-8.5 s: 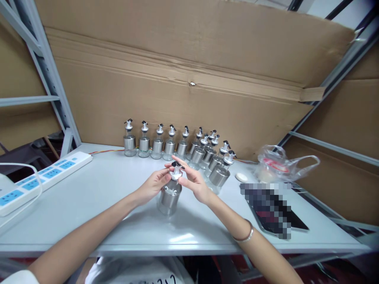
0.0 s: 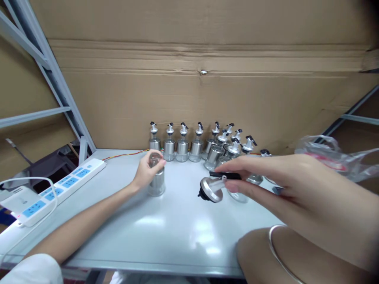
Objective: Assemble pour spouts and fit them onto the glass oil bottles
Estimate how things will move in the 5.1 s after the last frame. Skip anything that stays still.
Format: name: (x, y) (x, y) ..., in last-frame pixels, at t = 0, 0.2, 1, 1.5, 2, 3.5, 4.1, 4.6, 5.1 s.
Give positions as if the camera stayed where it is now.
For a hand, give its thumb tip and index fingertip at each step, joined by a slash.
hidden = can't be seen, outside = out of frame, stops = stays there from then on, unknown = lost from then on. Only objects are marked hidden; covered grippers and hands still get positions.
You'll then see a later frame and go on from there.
glass oil bottle with steel sleeve: (156, 177) (143, 160) (141, 148) stops
silver pour spout: (213, 188) (212, 185) (173, 203) (165, 196) (166, 214) (165, 188) (169, 191) stops
black spout lever: (224, 174) (219, 171) (178, 195) (171, 190) (174, 206) (186, 181) (189, 180) (188, 181) hidden
small black spout cap: hidden hidden hidden hidden hidden (164, 180) (168, 183) (177, 186) (177, 185)
black rubber stopper: (203, 193) (204, 192) hidden hidden hidden (169, 192) (173, 198) (170, 200) (167, 198)
left hand: (167, 161)/(162, 158) (146, 148)/(138, 140) (144, 158)/(131, 141) (164, 191)/(167, 176) (182, 231)/(162, 222) (166, 184)/(172, 195) (176, 196)/(173, 188) (174, 192)/(173, 196) (170, 189)/(173, 197)
right hand: (222, 177)/(215, 187) (224, 174)/(212, 180) (184, 195)/(174, 202) (174, 191)/(166, 191) (164, 215)/(179, 204) (193, 183)/(189, 184) (195, 181)/(191, 183) (193, 180)/(189, 183) (179, 187)/(176, 186)

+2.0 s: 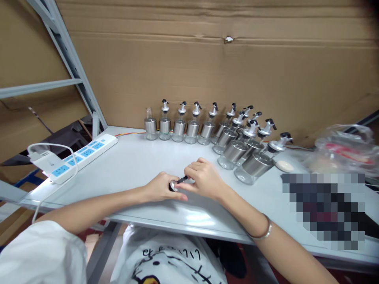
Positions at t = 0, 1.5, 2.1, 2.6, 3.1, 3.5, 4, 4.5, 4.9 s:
silver pour spout: (175, 185) (175, 163) (178, 166) stops
black spout lever: (183, 179) (194, 160) (197, 160) (196, 160) hidden hidden hidden (196, 161) (196, 161)
small black spout cap: hidden (175, 155) (179, 159) (187, 162) (187, 162) (189, 161) (195, 159) (200, 174) (199, 178)
left hand: (189, 200)/(171, 192) (177, 159)/(180, 171) (185, 170)/(182, 164) (184, 167)/(181, 171) (180, 164)/(182, 172) (185, 170)/(183, 168) (183, 166)/(180, 166) stops
right hand: (174, 186)/(187, 179) (201, 163)/(196, 164) (203, 162)/(198, 163) (201, 160)/(196, 162) (188, 163)/(185, 163) (190, 161)/(190, 169) (194, 160)/(200, 159) (200, 175)/(200, 175) (201, 177)/(197, 174)

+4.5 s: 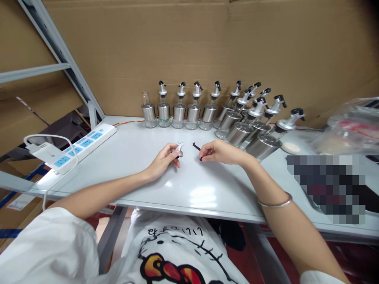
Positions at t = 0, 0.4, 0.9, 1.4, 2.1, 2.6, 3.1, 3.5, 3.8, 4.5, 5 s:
silver pour spout: (178, 150) (179, 150) (179, 150) (180, 153) (180, 161) (178, 170) (175, 159) (174, 156) (176, 153) stops
black rubber stopper: hidden hidden hidden hidden (175, 158) (174, 168) (170, 158) (169, 155) (171, 152) stops
left hand: (181, 151)/(179, 151) (182, 150)/(179, 152) (183, 151)/(179, 152) (186, 157)/(180, 157) (177, 162)/(176, 158) (174, 170)/(168, 169) (170, 161)/(164, 161) (169, 153)/(163, 158) (172, 144)/(165, 159) (173, 152)/(170, 155) (170, 150)/(168, 158)
right hand: (201, 160)/(201, 160) (202, 161)/(198, 159) (202, 150)/(197, 150) (186, 152)/(185, 156) (181, 161)/(181, 170) (178, 168)/(182, 178) (176, 161)/(181, 168) (176, 160)/(178, 157) (178, 156)/(179, 155) (180, 155)/(184, 152) (180, 153)/(187, 162)

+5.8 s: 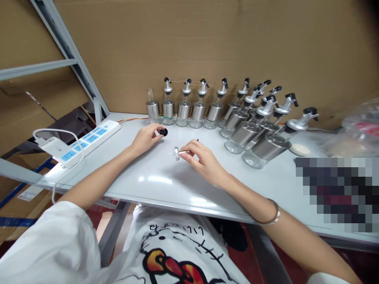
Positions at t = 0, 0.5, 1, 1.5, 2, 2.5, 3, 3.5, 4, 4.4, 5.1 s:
glass oil bottle with steel sleeve: (153, 109) (153, 109) (153, 109) (153, 109) (153, 109) (153, 109) (153, 109) (152, 106) (148, 102) stops
silver pour spout: (178, 153) (178, 153) (162, 158) (158, 154) (160, 154) (158, 154) (155, 152) stops
glass oil bottle with steel sleeve: (168, 109) (168, 109) (168, 109) (168, 109) (168, 109) (168, 109) (168, 109) (168, 109) (168, 109) (168, 109) (181, 148)
silver pour spout with black lever: (168, 85) (168, 85) (168, 85) (168, 85) (168, 85) (168, 85) (168, 85) (168, 85) (168, 85) (168, 85) (169, 112)
left hand: (163, 137)/(164, 131) (162, 132)/(165, 123) (165, 164)/(167, 157) (161, 155)/(158, 156) (163, 152)/(162, 154) (163, 149)/(160, 153) (157, 133)/(157, 128) (151, 113)/(156, 102) (164, 106)/(161, 99) (170, 96)/(166, 98) (177, 122)/(173, 118)
right hand: (181, 152)/(181, 157) (181, 155)/(182, 155) (191, 144)/(188, 150) (210, 127)/(203, 135) (209, 146)/(202, 147) (203, 161)/(198, 160) (201, 155)/(198, 156) (201, 147)/(197, 151) (200, 148)/(196, 152) (199, 148)/(196, 151) (205, 136)/(202, 121)

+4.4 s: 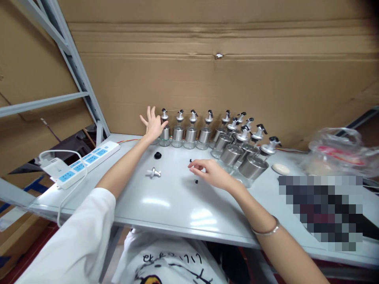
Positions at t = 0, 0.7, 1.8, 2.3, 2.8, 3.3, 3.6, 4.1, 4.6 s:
glass oil bottle with steel sleeve: (165, 133) (174, 169) (182, 201) (180, 200) (180, 201) (183, 202) stops
silver pour spout with black lever: (165, 115) (165, 139) (189, 177) (189, 175) (189, 178) (190, 172) (192, 176) (189, 172) (189, 168)
left hand: (166, 122)/(163, 123) (172, 148)/(169, 144) (187, 192)/(193, 178) (185, 189)/(196, 180) (184, 189)/(198, 178) (190, 190)/(197, 192) (188, 190)/(196, 181) (188, 191)/(196, 192) (187, 190)/(196, 182)
right hand: (191, 168)/(189, 171) (196, 158)/(193, 145) (195, 188)/(178, 174) (188, 187)/(176, 171) (187, 191)/(175, 174) (191, 183)/(177, 173) (191, 190)/(178, 173) (191, 182)/(178, 175) (194, 176)/(182, 171)

